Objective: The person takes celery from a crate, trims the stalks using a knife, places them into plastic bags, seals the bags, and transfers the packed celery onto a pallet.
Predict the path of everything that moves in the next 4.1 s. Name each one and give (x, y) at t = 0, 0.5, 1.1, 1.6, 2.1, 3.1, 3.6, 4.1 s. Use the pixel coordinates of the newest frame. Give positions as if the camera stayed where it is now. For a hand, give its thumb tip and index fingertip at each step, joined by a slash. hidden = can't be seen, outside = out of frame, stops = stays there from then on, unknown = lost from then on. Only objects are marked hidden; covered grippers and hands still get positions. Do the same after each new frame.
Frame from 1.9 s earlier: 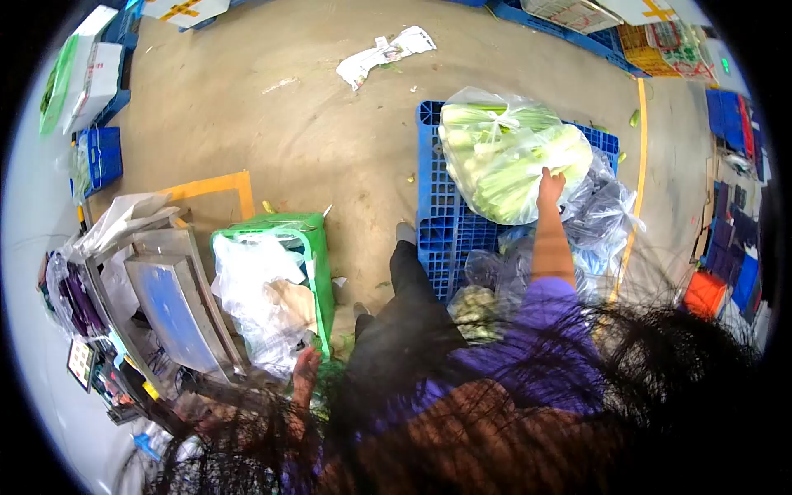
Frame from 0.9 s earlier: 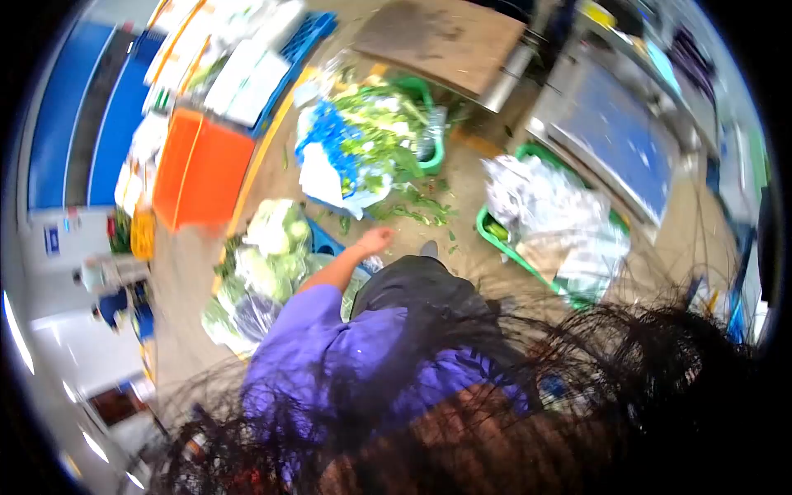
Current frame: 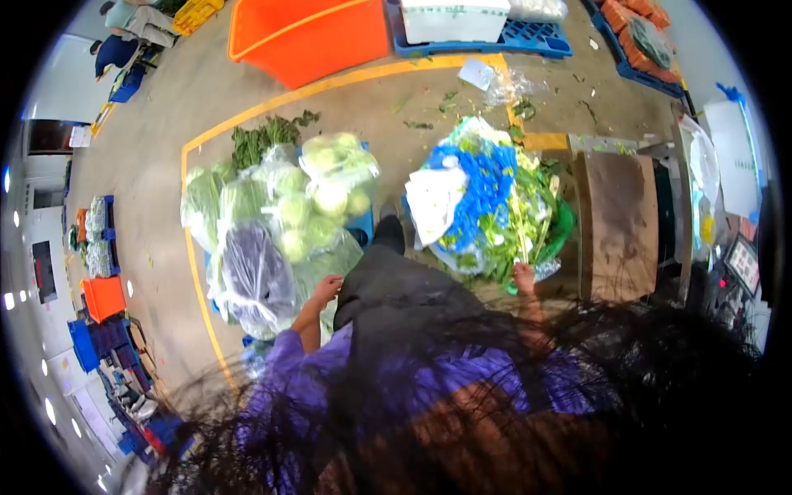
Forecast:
thin translucent plastic bag: (702, 161) (702, 161) (702, 161) (702, 161) (702, 161) (713, 153) (731, 146) (728, 174)
left hand: (342, 282)/(343, 278) (279, 179)/(285, 176) (374, 47)/(375, 50) outside/(457, 1) outside (714, 109)/(714, 117) unknown
right hand: (513, 265)/(513, 262) (451, 159)/(454, 157) (501, 63)/(502, 68) unknown

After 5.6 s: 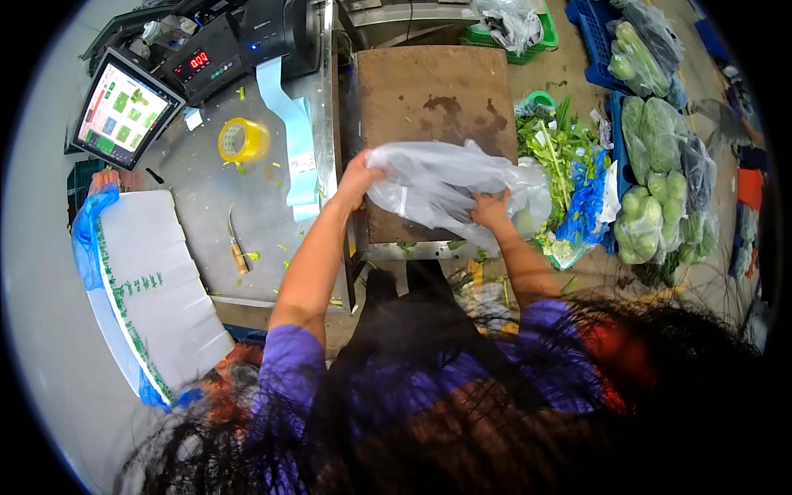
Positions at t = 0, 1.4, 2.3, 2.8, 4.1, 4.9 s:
white foam box with blue liner: (148, 295) (145, 300) (166, 312) (170, 317) (159, 304) (140, 290)
leafy green celery bunch: hidden hidden (115, 376) (119, 369) (105, 351) (78, 424)
left hand: (384, 176)/(386, 155) (120, 390)/(116, 386) (151, 352)/(160, 352) (165, 375)/(173, 361) (147, 353)/(153, 337) (160, 448)/(136, 425)
right hand: (474, 214)/(472, 194) (281, 299)/(273, 289) (126, 393)/(122, 389) (126, 391)/(122, 388) (126, 374)/(124, 371) (84, 410)/(79, 375)

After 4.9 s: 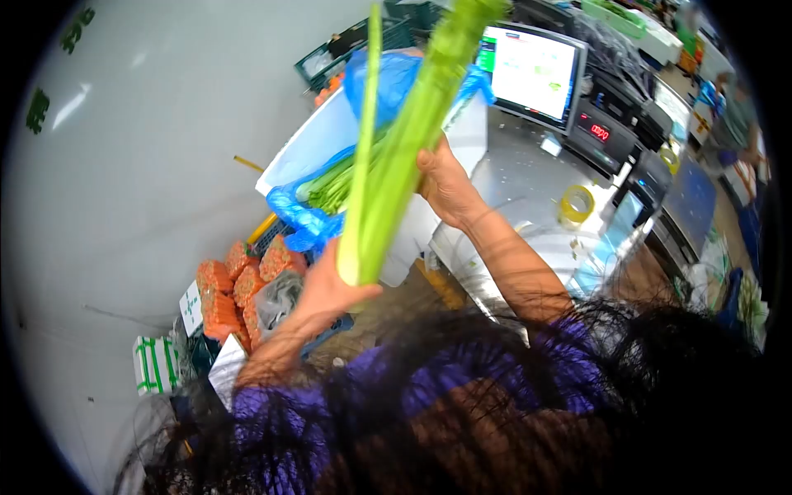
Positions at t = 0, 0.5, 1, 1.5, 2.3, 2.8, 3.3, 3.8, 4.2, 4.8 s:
leafy green celery bunch: (406, 142) (575, 282) (589, 296) (595, 282) (573, 271) (592, 274) (592, 274) (551, 272) (572, 274) (565, 283)
single celery stalk piece: hidden hidden hidden hidden hidden (582, 294) (566, 304) (563, 248) hidden hidden
left hand: (377, 287)/(353, 235) (506, 331)/(523, 312) (527, 324)/(537, 302) (544, 304)/(559, 274) (542, 264)/(547, 259) (562, 299)/(571, 294) (565, 302)/(567, 305) (561, 251)/(567, 244) (561, 285)/(569, 262) (549, 300)/(564, 273)
right hand: (413, 152)/(410, 128) (542, 287)/(548, 255) (561, 297)/(566, 282) (565, 288)/(578, 269) (591, 268)/(581, 265) (596, 290)/(589, 287) (605, 334)/(598, 336) (584, 308)/(579, 302) (562, 285)/(569, 271) (533, 303)/(543, 279)

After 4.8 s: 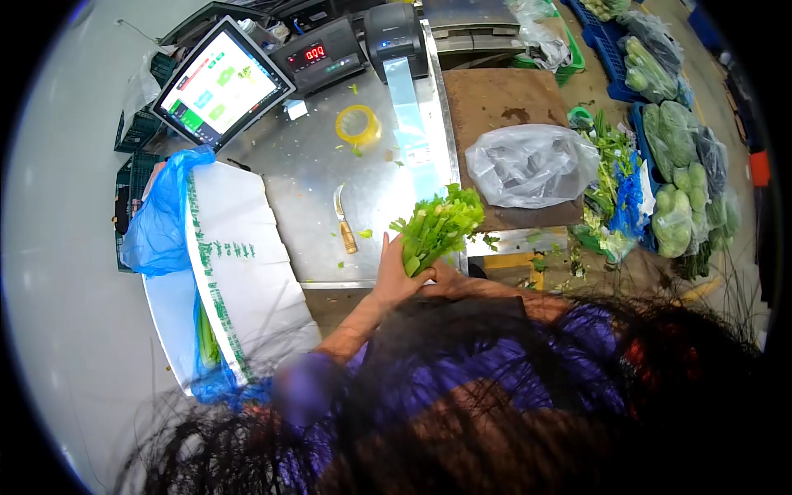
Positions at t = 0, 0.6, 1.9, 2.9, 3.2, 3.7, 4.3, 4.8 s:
leafy green celery bunch: (427, 241) (414, 245) (336, 272) (624, 239) (638, 231) (640, 237) (498, 206) (622, 188)
curved knife with wooden handle: (343, 219) (343, 219) (379, 200) (638, 231) (648, 238) (635, 227) (376, 199) (342, 190)
left hand: (428, 273)/(415, 234) (426, 253)/(399, 200) (346, 279)/(334, 261) (631, 253)/(630, 226) (642, 247)/(645, 220) (636, 259)/(642, 233) (493, 188)/(456, 145) (519, 165)/(490, 146)
right hand: (414, 293)/(406, 256) (392, 285)/(389, 250) (366, 226)/(367, 218) (643, 233)/(642, 231) (657, 238)/(656, 237) (644, 226)/(644, 223) (496, 214)/(436, 187) (628, 183)/(631, 158)

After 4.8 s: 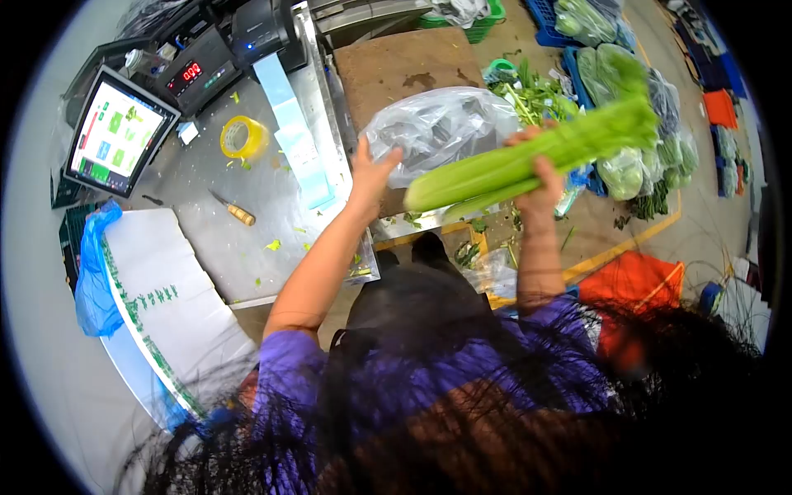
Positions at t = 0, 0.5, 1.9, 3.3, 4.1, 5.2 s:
thin translucent plastic bag: (439, 130) (432, 121) (446, 154) hidden hidden (436, 123)
white foam box with blue liner: (161, 316) (161, 316) (161, 316) (161, 316) (160, 356) (156, 315)
leafy green celery bunch: (532, 161) (420, 153) (414, 114) hidden hidden (425, 120)
pale green celery bunch: hidden hidden hidden hidden (173, 349) (110, 277)
left hand: (398, 151)/(366, 133) (368, 174)/(369, 158) (441, 257)/(451, 241) (144, 347)/(150, 349) (142, 298)/(140, 295) (221, 400)/(193, 361)
right hand: (536, 159)/(542, 122) (430, 154)/(421, 137) (427, 127)/(409, 107) (114, 397)/(106, 389) (113, 377)/(114, 376) (117, 275)/(117, 265)

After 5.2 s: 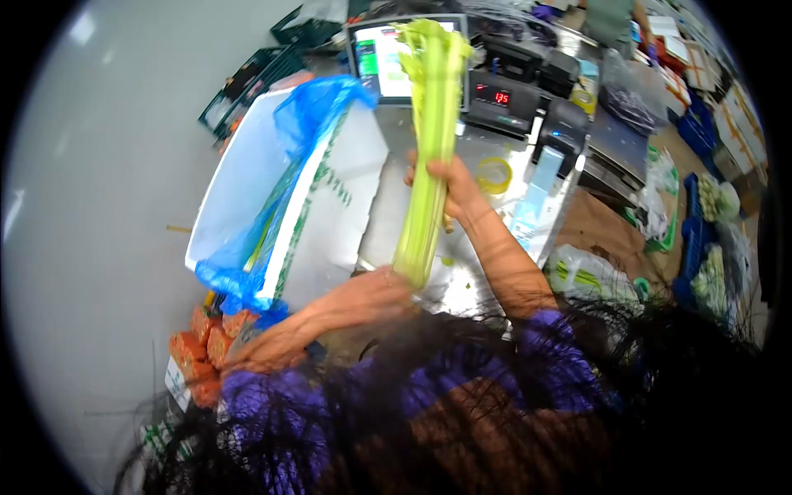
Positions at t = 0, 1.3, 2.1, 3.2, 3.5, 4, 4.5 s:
pale green celery bunch: (429, 155) (416, 279) (481, 292) (611, 354) (583, 335) (630, 352) (639, 280)
curved knife with wooden handle: (447, 220) (447, 220) (556, 305) (624, 367) (515, 245) (459, 201) (459, 201)
left hand: (393, 336)/(410, 285) (434, 307)/(440, 275) (507, 299)/(510, 290) (606, 376)/(613, 369) (574, 366)/(591, 340) (580, 268)/(572, 263) (572, 248)/(576, 245)
right hand: (430, 161)/(415, 150) (468, 256)/(473, 247) (544, 310)/(547, 298) (616, 366)/(616, 361) (525, 282)/(527, 258) (625, 362)/(639, 336) (613, 271)/(621, 268)

